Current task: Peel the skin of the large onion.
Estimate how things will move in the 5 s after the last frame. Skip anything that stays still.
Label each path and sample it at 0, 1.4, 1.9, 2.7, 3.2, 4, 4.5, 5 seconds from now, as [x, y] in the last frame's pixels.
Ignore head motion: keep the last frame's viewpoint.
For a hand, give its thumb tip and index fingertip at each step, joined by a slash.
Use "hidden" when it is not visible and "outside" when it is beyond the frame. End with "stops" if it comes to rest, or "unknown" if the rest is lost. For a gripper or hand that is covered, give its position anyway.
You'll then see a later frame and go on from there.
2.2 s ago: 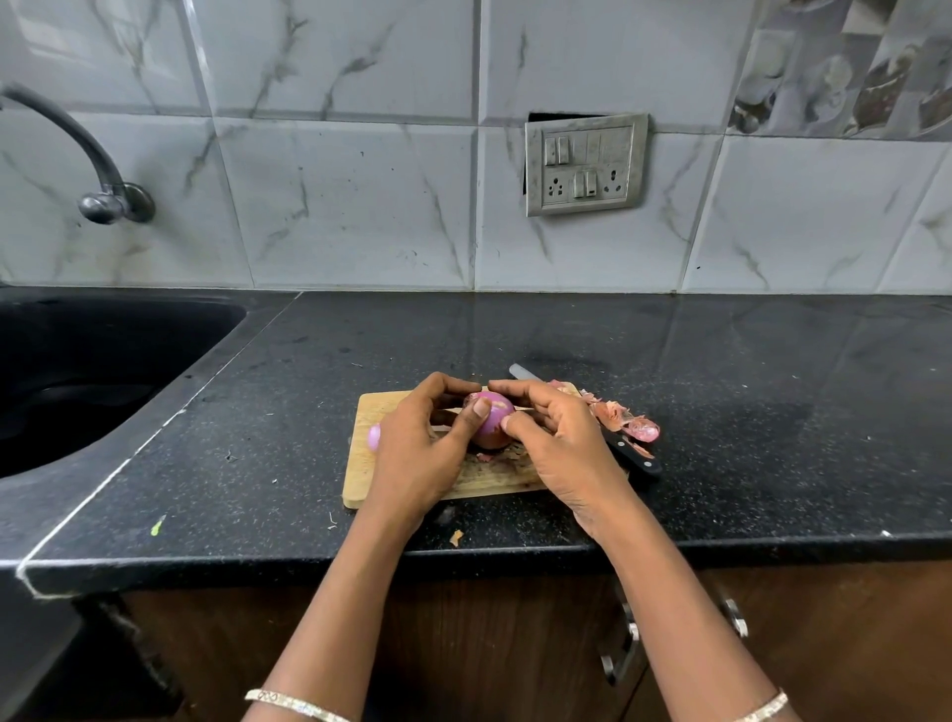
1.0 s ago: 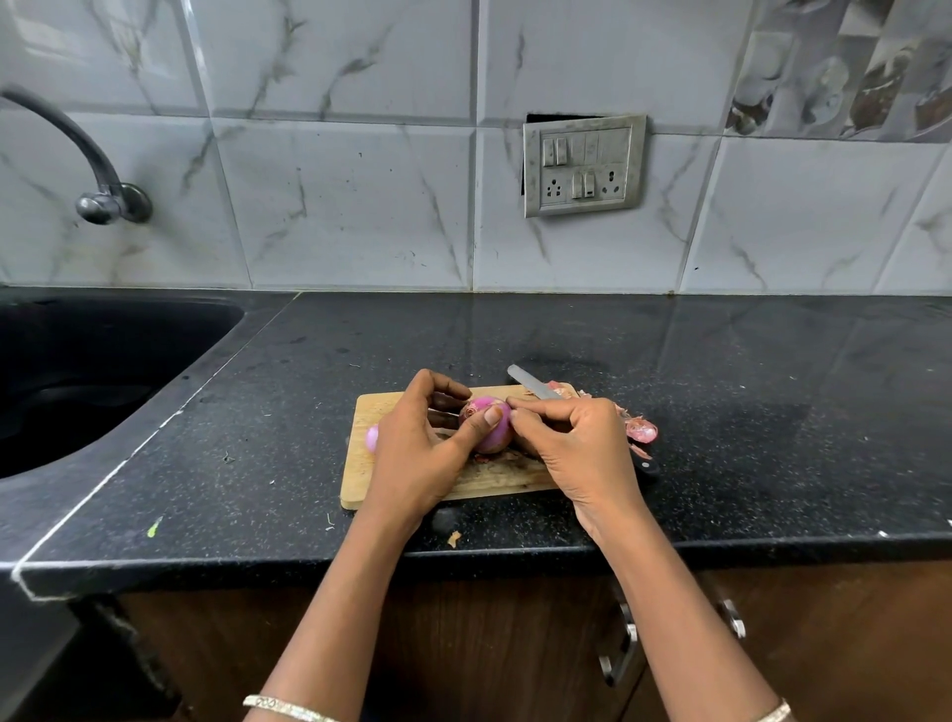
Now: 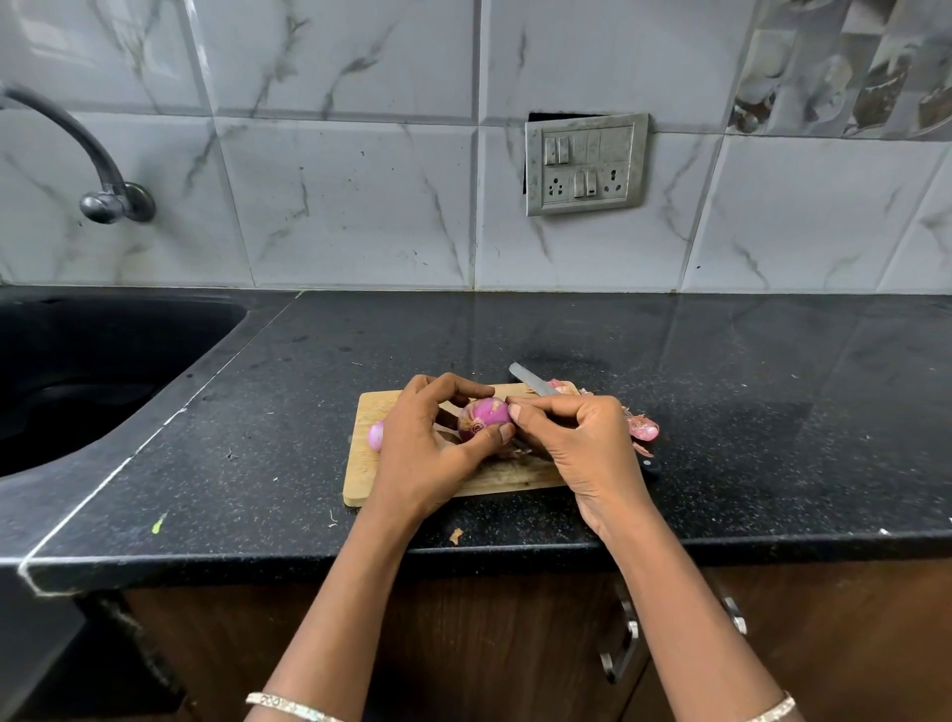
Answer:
left hand: [513, 427]/[493, 395] [486, 397]/[472, 395] [500, 417]/[495, 383] [491, 411]/[478, 382] [489, 410]/[472, 385] [481, 422]/[484, 386] [497, 414]/[484, 387] [470, 426]/[485, 389]
right hand: [513, 408]/[512, 402] [496, 430]/[496, 391] [513, 421]/[510, 385] [512, 413]/[511, 397] [509, 417]/[510, 408] [534, 410]/[530, 415] [531, 407]/[529, 415] [544, 405]/[542, 411]

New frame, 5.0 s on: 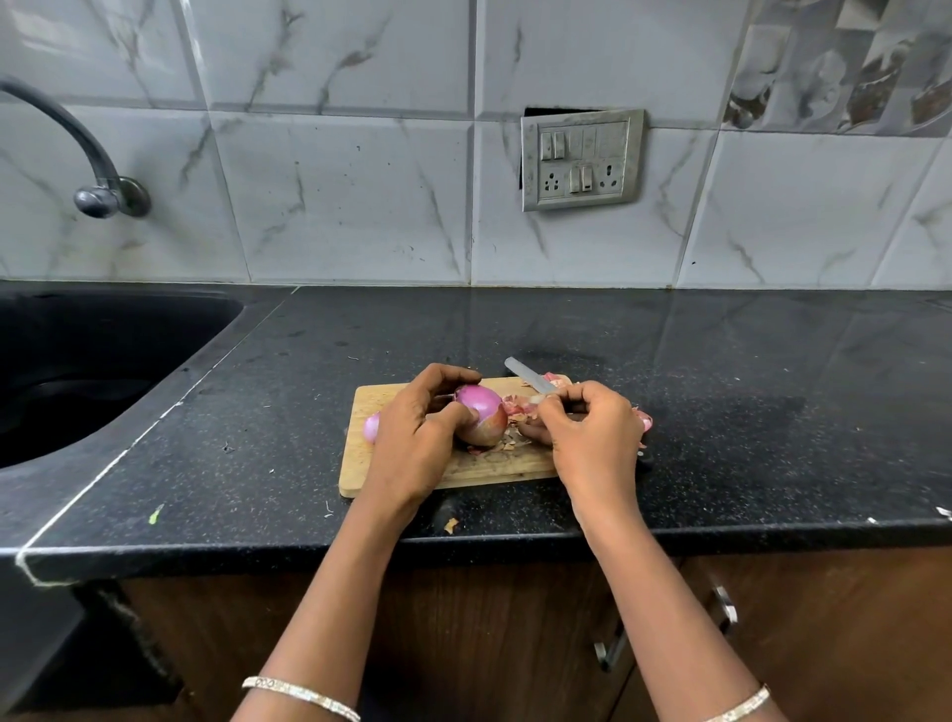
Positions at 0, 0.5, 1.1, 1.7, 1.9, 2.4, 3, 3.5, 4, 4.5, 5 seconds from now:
left hand: [465, 417]/[480, 381] [489, 395]/[472, 376] [473, 402]/[474, 383] [462, 390]/[461, 382] [466, 390]/[469, 378] [471, 390]/[475, 375] [467, 387]/[471, 373] [455, 390]/[473, 371] [452, 396]/[472, 379] [448, 396]/[468, 379] [456, 400]/[470, 383]
right hand: [538, 396]/[536, 403] [499, 392]/[519, 351] [526, 400]/[516, 383] [485, 420]/[491, 396] [494, 411]/[496, 401] [493, 405]/[492, 406] [492, 412]/[493, 401] [511, 408]/[509, 407] [495, 408]/[492, 399] [495, 406]/[491, 401] [481, 420]/[482, 388]

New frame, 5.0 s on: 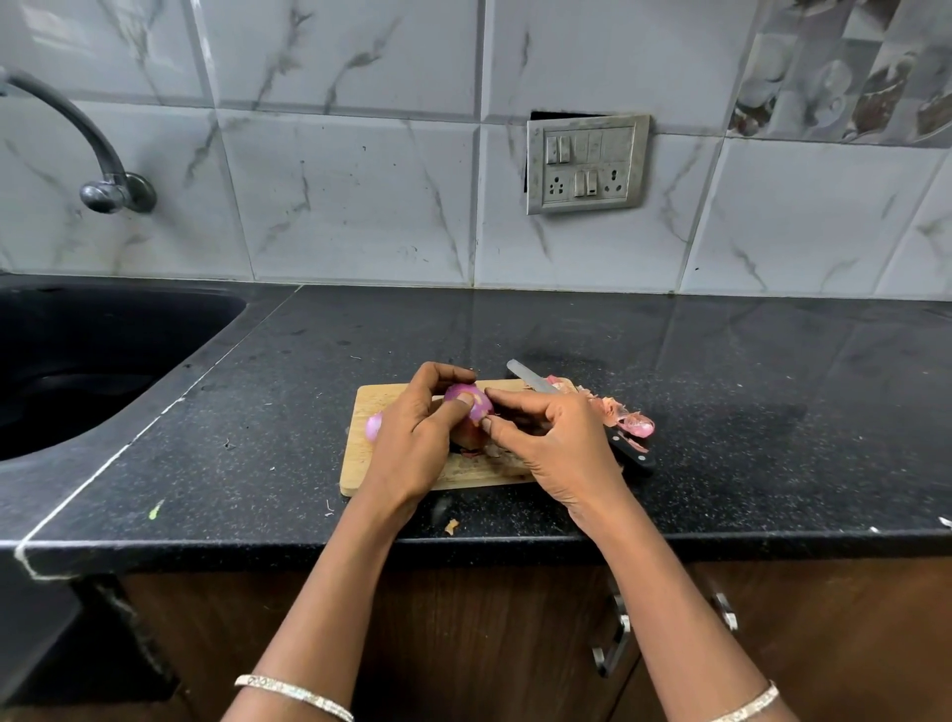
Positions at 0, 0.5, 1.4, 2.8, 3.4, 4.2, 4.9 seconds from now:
left hand: [458, 401]/[473, 384] [459, 405]/[468, 386] [487, 408]/[479, 384] [481, 402]/[464, 383] stops
right hand: [484, 421]/[484, 390] [476, 425]/[480, 392] [500, 406]/[496, 396] [490, 431]/[492, 381] [494, 411]/[499, 402] [505, 411]/[504, 410] [498, 411]/[501, 402]

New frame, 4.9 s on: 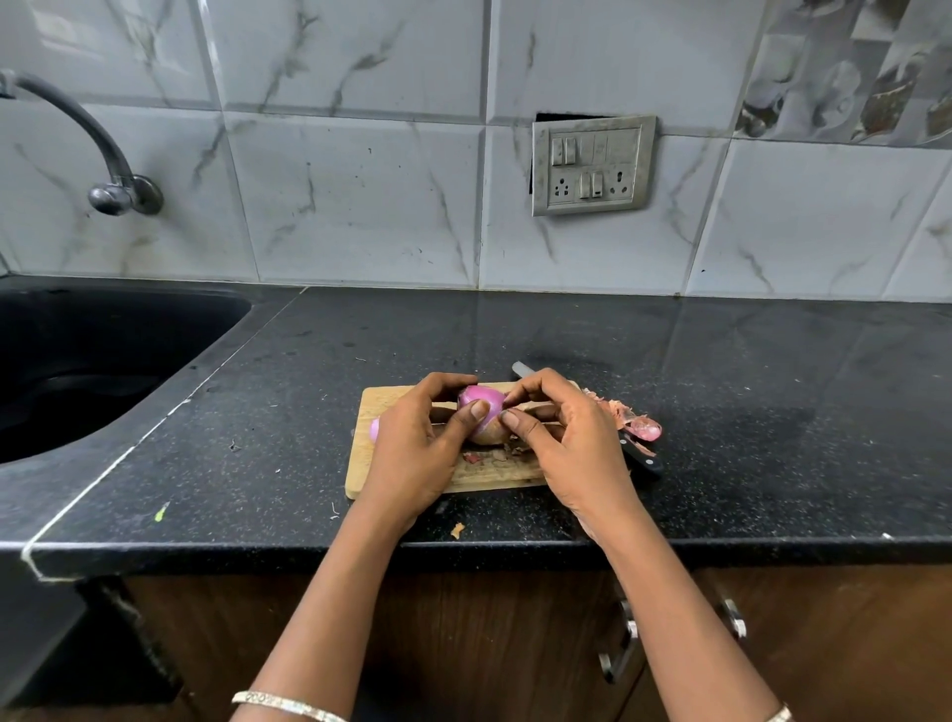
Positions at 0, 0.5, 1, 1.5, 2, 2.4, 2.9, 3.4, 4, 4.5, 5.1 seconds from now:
left hand: [483, 399]/[476, 379] [484, 400]/[476, 380] [484, 403]/[476, 379] [478, 397]/[475, 376] [476, 401]/[482, 379] [476, 404]/[481, 381] [478, 404]/[478, 380] [489, 415]/[479, 390] [492, 403]/[492, 384] [495, 416]/[489, 382] [493, 423]/[485, 387]
right hand: [504, 413]/[507, 404] [506, 414]/[508, 399] [508, 418]/[510, 415] [537, 405]/[536, 401] [508, 412]/[512, 393] [516, 410]/[509, 399] [507, 414]/[506, 400] [525, 411]/[523, 415] [511, 408]/[504, 392] [517, 410]/[510, 406] [507, 414]/[511, 399]

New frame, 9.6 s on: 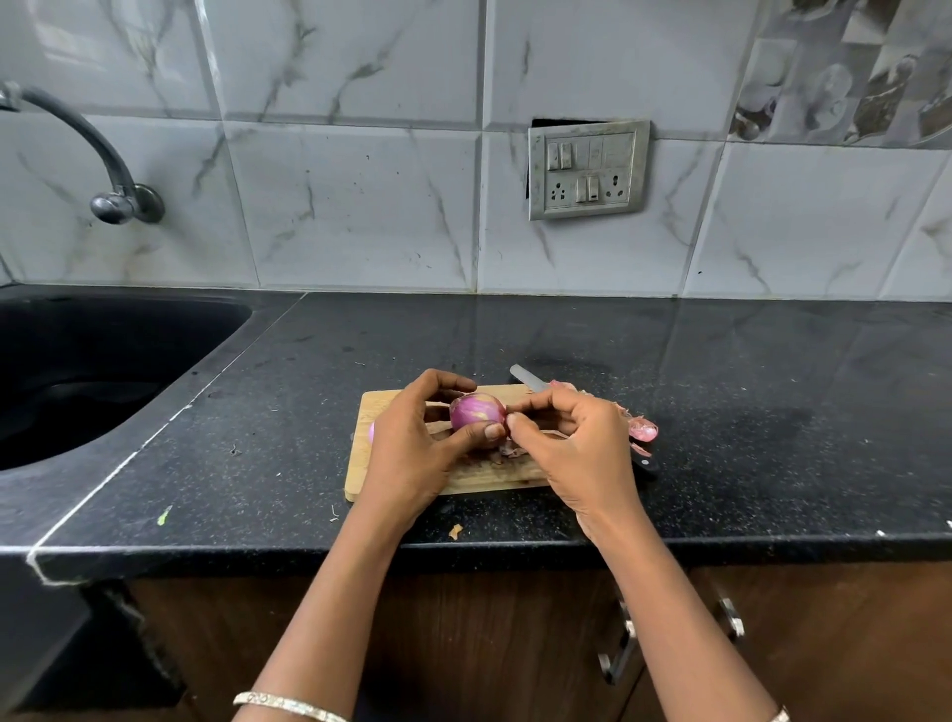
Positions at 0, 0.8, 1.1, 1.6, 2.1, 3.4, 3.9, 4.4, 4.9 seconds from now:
right hand: [512, 420]/[510, 410] [521, 413]/[523, 416] [516, 412]/[521, 381] [506, 414]/[509, 395] [509, 412]/[505, 397] [504, 407]/[502, 392] [513, 410]/[509, 400] [523, 411]/[518, 414] [541, 410]/[528, 395]

